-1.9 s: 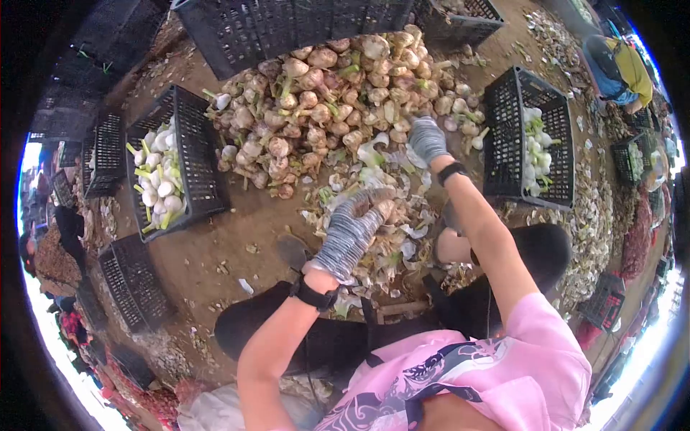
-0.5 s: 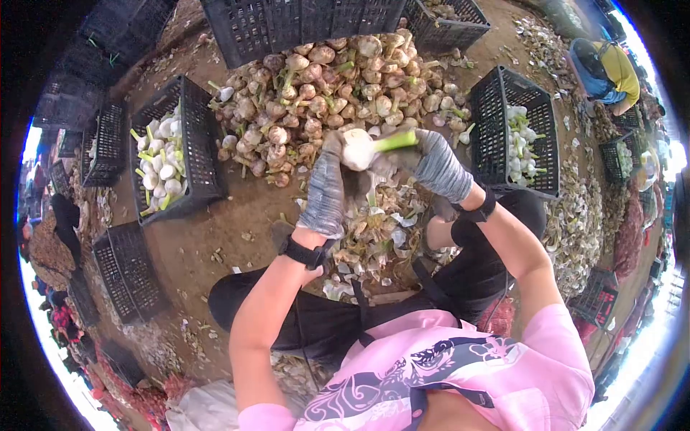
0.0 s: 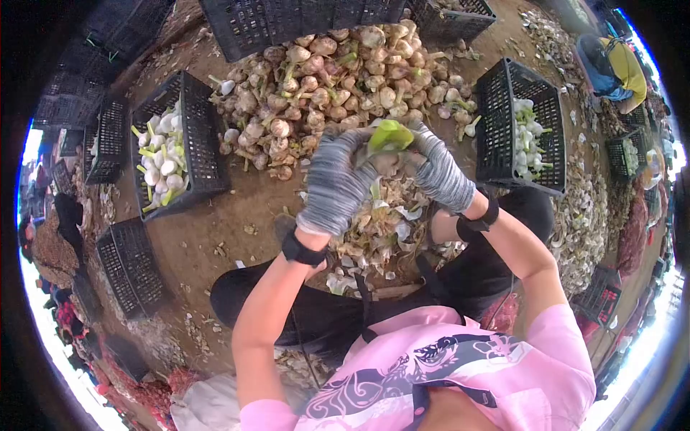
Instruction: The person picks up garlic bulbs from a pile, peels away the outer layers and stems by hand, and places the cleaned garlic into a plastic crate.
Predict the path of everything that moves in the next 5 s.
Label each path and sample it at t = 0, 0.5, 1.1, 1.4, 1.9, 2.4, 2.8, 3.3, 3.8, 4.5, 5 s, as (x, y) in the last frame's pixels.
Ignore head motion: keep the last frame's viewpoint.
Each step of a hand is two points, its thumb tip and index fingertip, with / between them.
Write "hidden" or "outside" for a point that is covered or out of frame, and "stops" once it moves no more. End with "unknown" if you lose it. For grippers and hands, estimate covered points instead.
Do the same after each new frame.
garlic bulb with green stem: (379, 151) (387, 167) (362, 132) (378, 138) (372, 138) (360, 140) (360, 146) (429, 142) hidden hidden hidden
garlic bulb with green stem: hidden hidden (416, 117) (416, 117) (416, 117) (416, 117) (416, 117) hidden hidden (362, 110) (363, 136)
left hand: (389, 156)/(369, 128) (380, 170)/(380, 159) (341, 136)/(348, 128) (358, 144)/(364, 137) (352, 138)/(353, 134) (335, 137)/(345, 138) (340, 138)/(347, 146) (376, 151)/(381, 160) (370, 154)/(375, 157) (366, 140)/(331, 113) (350, 137)/(364, 122)
right hand: (400, 153)/(390, 133) (419, 126)/(403, 134) (394, 169)/(401, 153) (396, 141)/(395, 145) (392, 148)/(392, 137) (411, 153)/(411, 135) (410, 145)/(412, 132) (448, 127)/(429, 130) (416, 105)/(418, 100) (386, 121)/(374, 104) (394, 143)/(387, 128)

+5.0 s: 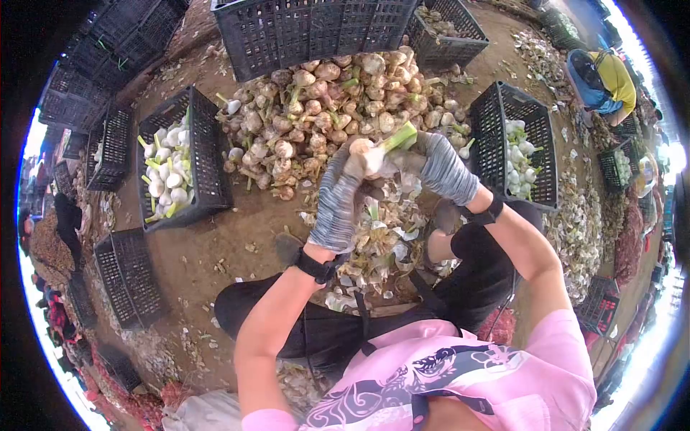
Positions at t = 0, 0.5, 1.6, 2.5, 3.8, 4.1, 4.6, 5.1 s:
garlic bulb with green stem: (367, 156) (359, 155) (379, 171) (358, 153) (366, 171) (367, 168) (360, 176) (359, 166)
left hand: (357, 156)/(368, 144) (372, 154)/(366, 149) (389, 174)/(385, 153) (335, 154)/(347, 137) (355, 155)/(345, 163) (357, 155)/(351, 161) (346, 152)/(361, 158) (339, 158)/(353, 162)
right hand: (395, 163)/(388, 149) (379, 173)/(376, 141) (415, 161)/(405, 154) (405, 235)/(383, 208) (396, 163)/(390, 158) (389, 169)/(394, 154) (386, 167)/(383, 148) (375, 185)/(376, 163)

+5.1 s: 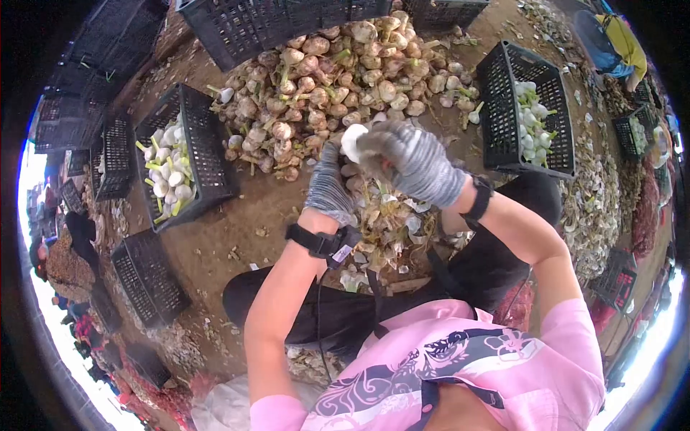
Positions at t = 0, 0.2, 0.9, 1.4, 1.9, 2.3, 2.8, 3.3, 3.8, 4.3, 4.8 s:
garlic bulb with green stem: (355, 142) (355, 146) (537, 118) hidden hidden hidden hidden hidden hidden hidden hidden
garlic bulb with long pale stem: hidden hidden hidden hidden (348, 140) (371, 145) (363, 152) (369, 143) (354, 143) (362, 142) (358, 136)
left hand: (331, 136)/(347, 139) (334, 136)/(349, 143) (386, 163)/(391, 162) (372, 157)/(376, 157) (370, 153)/(346, 128) (394, 171)/(362, 123) (350, 141)/(364, 138) (391, 161)/(360, 115) (369, 141)/(345, 109) (341, 126)/(351, 125) (372, 140)/(360, 124)
right hand: (368, 165)/(367, 140) (398, 112)/(399, 103) (457, 103)/(458, 93) (405, 106)/(407, 106) (385, 145)/(383, 127) (399, 134)/(390, 114) (392, 153)/(387, 143) (395, 149)/(386, 141) (390, 161)/(384, 146) (400, 150)/(393, 131) (395, 162)/(384, 145)

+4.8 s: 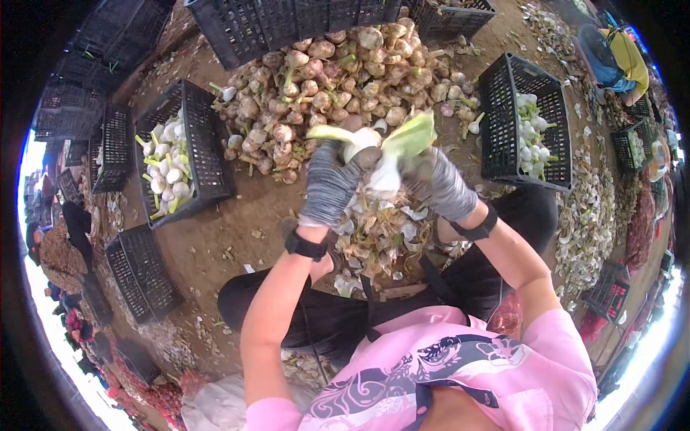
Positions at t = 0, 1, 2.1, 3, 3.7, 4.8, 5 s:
garlic bulb with long pale stem: (362, 144) (343, 130) hidden hidden hidden hidden hidden
large garlic bulb with thick green stem: (396, 115) (396, 115) (396, 115) (346, 141) (343, 146) (364, 168) (367, 168)
left hand: (375, 149)/(364, 132) (326, 136)/(339, 131) (156, 152)/(164, 138) (366, 163)/(336, 124) (313, 133)/(340, 130) (349, 160)/(350, 145) (321, 161)/(340, 140)
right hand: (397, 172)/(387, 155) (406, 208)/(397, 197) (408, 168)/(406, 163) (383, 126)/(374, 122) (386, 167)/(378, 150) (409, 127)/(397, 129) (397, 138)/(380, 139)

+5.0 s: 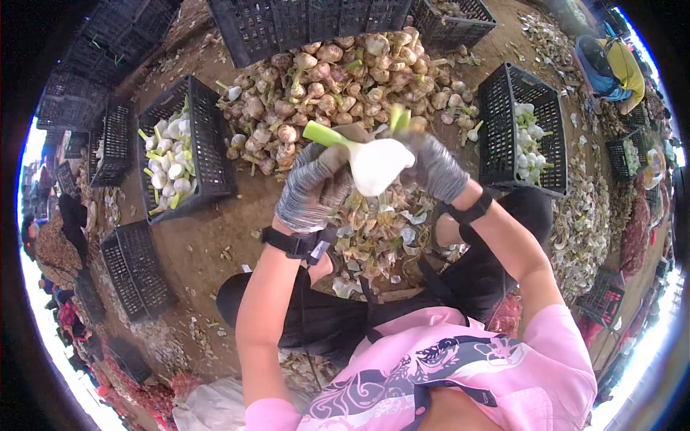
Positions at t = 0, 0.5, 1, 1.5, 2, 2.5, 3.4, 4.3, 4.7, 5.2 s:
large garlic bulb with thick green stem: (376, 165) (322, 135) (179, 115) hidden hidden hidden hidden hidden hidden hidden
purple-tinged garlic bulb: hidden hidden hidden hidden (342, 156) (367, 148) (360, 147) (355, 146) (357, 141) (365, 138)
left hand: (340, 152)/(356, 135) (289, 137)/(299, 135) (155, 136)/(166, 118) (297, 125)/(303, 120) (348, 158)/(338, 142) (388, 169)/(361, 130) (326, 135)/(357, 131) (342, 134)/(353, 125) (346, 131)/(358, 128) (371, 144)/(358, 127)
right hand: (405, 138)/(388, 139) (392, 193)/(380, 170) (403, 182)/(402, 175) (403, 138)/(404, 133) (355, 155)/(349, 135) (386, 137)/(379, 121) (393, 134)/(386, 124) (383, 154)/(378, 147) (395, 153)/(386, 131) (385, 143)/(382, 114)

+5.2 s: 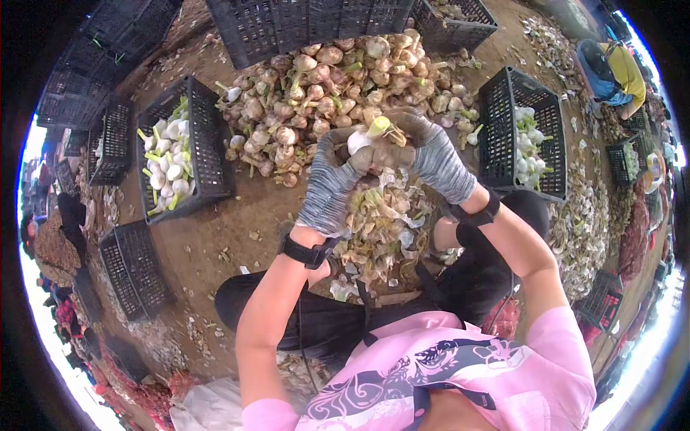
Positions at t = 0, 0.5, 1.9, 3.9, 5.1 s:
purple-tinged garlic bulb: (363, 144) (383, 152) (382, 170) (349, 169) (192, 145)
left hand: (369, 150)/(356, 133) (385, 164)/(366, 131) (374, 169)/(374, 151) (342, 153)/(346, 156) (185, 151)/(192, 148)
right hand: (383, 149)/(380, 120) (404, 134)/(401, 128) (392, 162)/(387, 135) (376, 167)/(363, 165) (344, 120)/(345, 110)

